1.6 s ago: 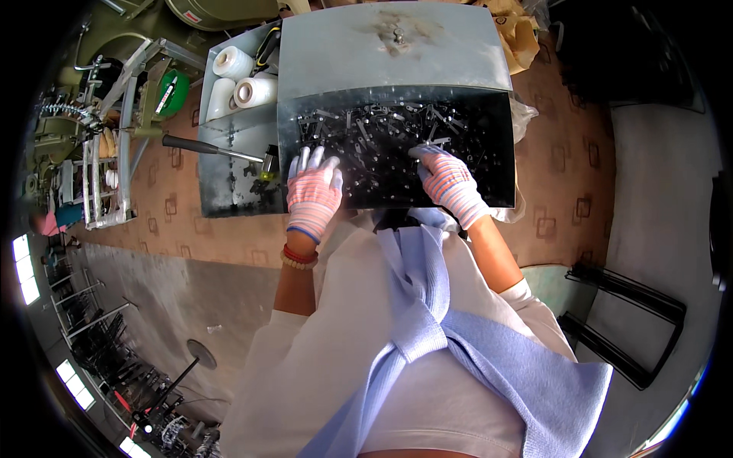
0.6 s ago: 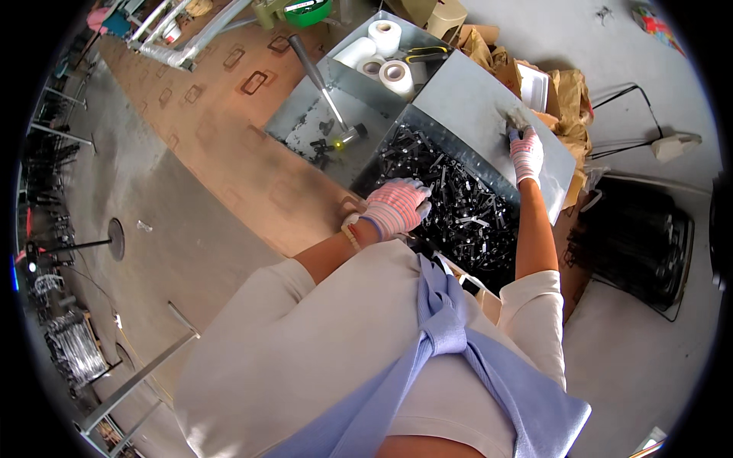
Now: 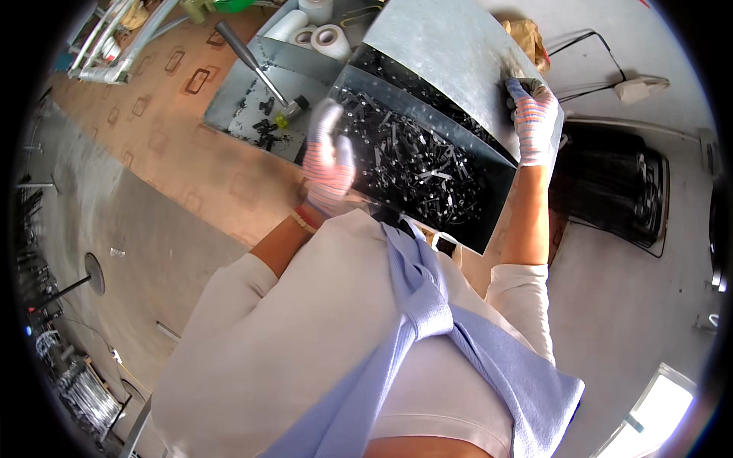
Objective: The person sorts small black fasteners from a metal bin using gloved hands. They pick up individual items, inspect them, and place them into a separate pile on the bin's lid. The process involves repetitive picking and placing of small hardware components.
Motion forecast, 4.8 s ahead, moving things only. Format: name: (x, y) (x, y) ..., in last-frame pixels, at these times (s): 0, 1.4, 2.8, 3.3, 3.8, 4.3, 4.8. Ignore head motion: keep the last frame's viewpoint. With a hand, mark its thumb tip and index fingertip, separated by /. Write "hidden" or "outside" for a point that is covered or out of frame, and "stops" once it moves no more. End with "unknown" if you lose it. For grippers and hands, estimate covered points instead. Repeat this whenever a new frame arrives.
gray metal lid with knob: (475, 66) (421, 167) (428, 171) stops
left hand: (339, 138)/(336, 108) (304, 119)/(311, 109) (415, 104)/(412, 93) (429, 82)/(419, 83) (433, 89)/(433, 82) (440, 92)/(436, 83) (434, 72)/(430, 70)
right hand: (512, 82)/(511, 87) (445, 181)/(450, 181) (519, 252)/(524, 235) (536, 138)/(532, 130) (453, 96)/(456, 80) (477, 91)/(481, 91) (446, 98)/(449, 81)

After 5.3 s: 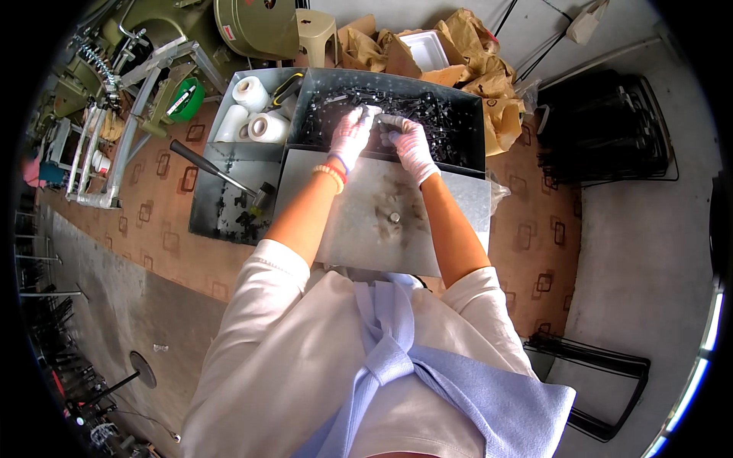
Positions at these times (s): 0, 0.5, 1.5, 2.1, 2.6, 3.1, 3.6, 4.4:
left hand: (368, 112)/(376, 112) (366, 108)/(376, 111) (377, 119)/(382, 117) (379, 132)/(387, 118) (374, 129)/(381, 113) (377, 128)/(382, 116) (371, 126)/(377, 113) (363, 106)/(373, 112)
right hand: (385, 137)/(377, 121) (419, 136)/(416, 126) (415, 110)/(412, 112) (400, 119)/(399, 114) (394, 120)/(397, 120) (402, 120)/(406, 113) (397, 139)/(398, 128) (404, 114)/(406, 112)

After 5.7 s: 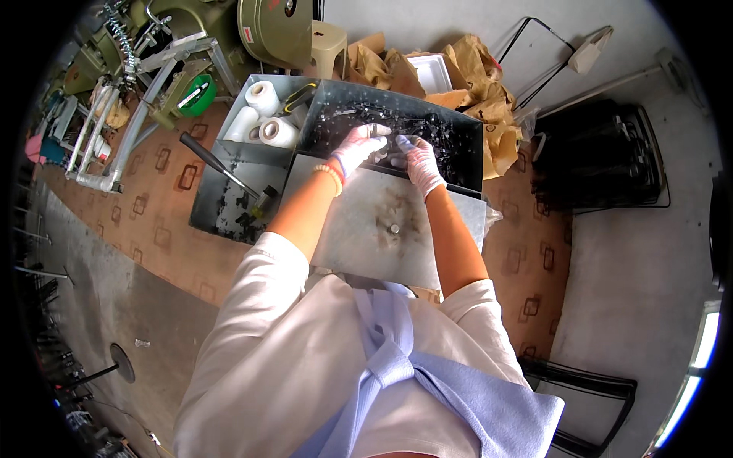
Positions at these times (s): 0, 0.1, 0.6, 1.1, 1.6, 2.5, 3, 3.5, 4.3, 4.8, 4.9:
handful of small black fasteners: (384, 143) (386, 143) (386, 143) (385, 144) (378, 142) (377, 140) (374, 138) stops
left hand: (385, 141)/(390, 135) (386, 143)/(391, 138) (380, 135)/(385, 128) (379, 134)/(386, 128) (378, 131)/(383, 131) (373, 127)/(379, 129) (379, 142)/(382, 134) (371, 132)/(372, 120) (367, 123)/(373, 121) (361, 115)/(373, 121) (363, 116)/(374, 123)
right hand: (400, 137)/(399, 139) (394, 141)/(394, 140) (395, 145)/(393, 139) (393, 150)/(393, 145) (402, 145)/(402, 137) (389, 160)/(386, 155) (382, 153)/(385, 155) (387, 146)/(392, 146) (384, 148)/(390, 150) (370, 160)/(378, 157) (370, 160)/(377, 157)

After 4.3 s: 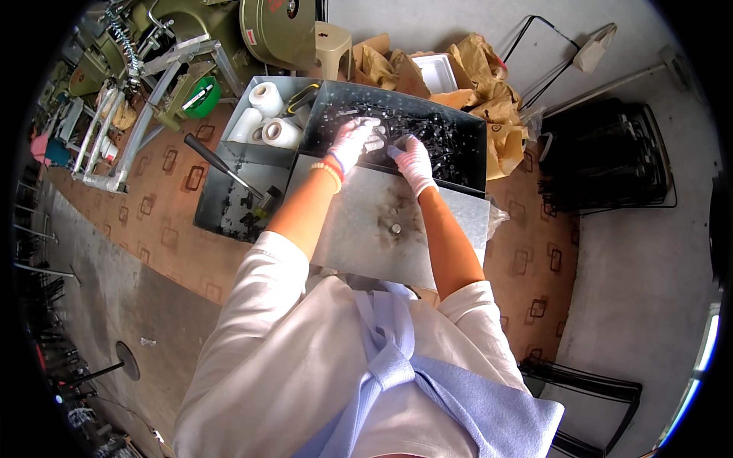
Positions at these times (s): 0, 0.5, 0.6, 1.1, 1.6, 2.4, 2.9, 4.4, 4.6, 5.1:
handful of small black fasteners: (374, 135) (374, 134) (373, 135) (379, 137) (382, 140) (373, 131) (379, 132) (399, 136) (391, 133) (391, 140)
left hand: (371, 123)/(377, 121) (364, 115)/(377, 121) (366, 115)/(378, 122) (376, 122)/(385, 127) (383, 130)/(389, 131) (373, 126)/(374, 125) (378, 127)/(381, 128) (372, 106)/(395, 112) (378, 110)/(395, 114) (375, 125)/(379, 121)
right hand: (389, 148)/(394, 149) (374, 160)/(383, 157) (374, 160)/(382, 156) (387, 145)/(392, 148) (395, 135)/(396, 139) (409, 139)/(409, 126) (432, 164)/(434, 150) (430, 118)/(428, 114) (400, 131)/(399, 128) (412, 138)/(414, 129)

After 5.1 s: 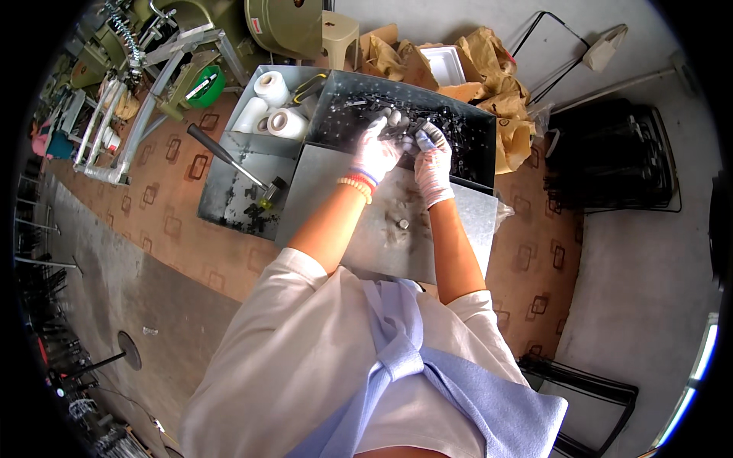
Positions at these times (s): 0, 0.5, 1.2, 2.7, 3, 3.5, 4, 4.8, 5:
left hand: (382, 117)/(387, 113) (403, 123)/(407, 122) (408, 127)/(409, 128) (392, 116)/(407, 115) (402, 121)/(415, 122) (397, 121)/(409, 121) (390, 117)/(405, 117) stops
right hand: (420, 132)/(423, 123) (431, 128)/(434, 126) (424, 132)/(425, 120) (421, 126)/(420, 125) (402, 134)/(405, 128) (429, 127)/(431, 123) (439, 125)/(428, 123) (450, 119)/(432, 117) (430, 123)/(424, 118)

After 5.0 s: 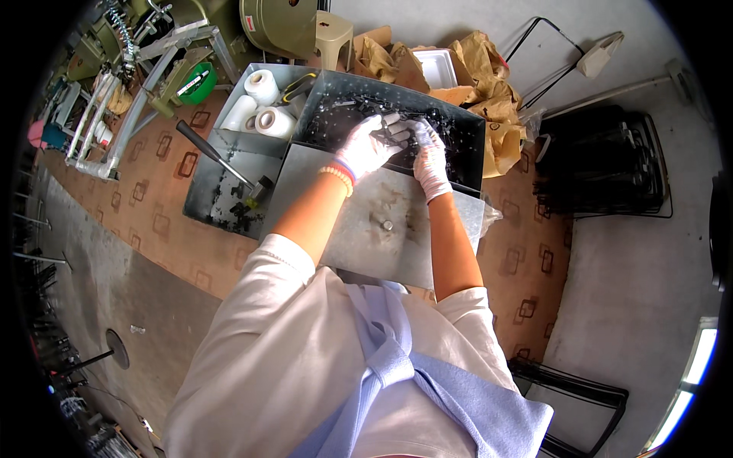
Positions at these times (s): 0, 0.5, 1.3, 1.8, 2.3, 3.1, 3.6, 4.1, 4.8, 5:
handful of small black fasteners: (387, 135) (384, 134) (382, 134) (387, 136) (396, 137) (384, 137) (383, 132) (397, 138) stops
left hand: (378, 115)/(397, 118) (381, 117)/(397, 119) (369, 113)/(394, 114) (370, 113)/(394, 117) (395, 131)/(400, 119) (379, 123)/(378, 110) (373, 115)/(388, 113) (391, 142)/(398, 128) (403, 142)/(408, 135) (400, 138)/(404, 134)
right hand: (418, 125)/(412, 120) (386, 141)/(387, 130) (413, 130)/(414, 125) (387, 140)/(390, 131) (417, 130)/(417, 130) (395, 141)/(401, 146) (394, 134)/(401, 143) (415, 128)/(412, 135) (410, 131)/(413, 135) (411, 133)/(419, 128)

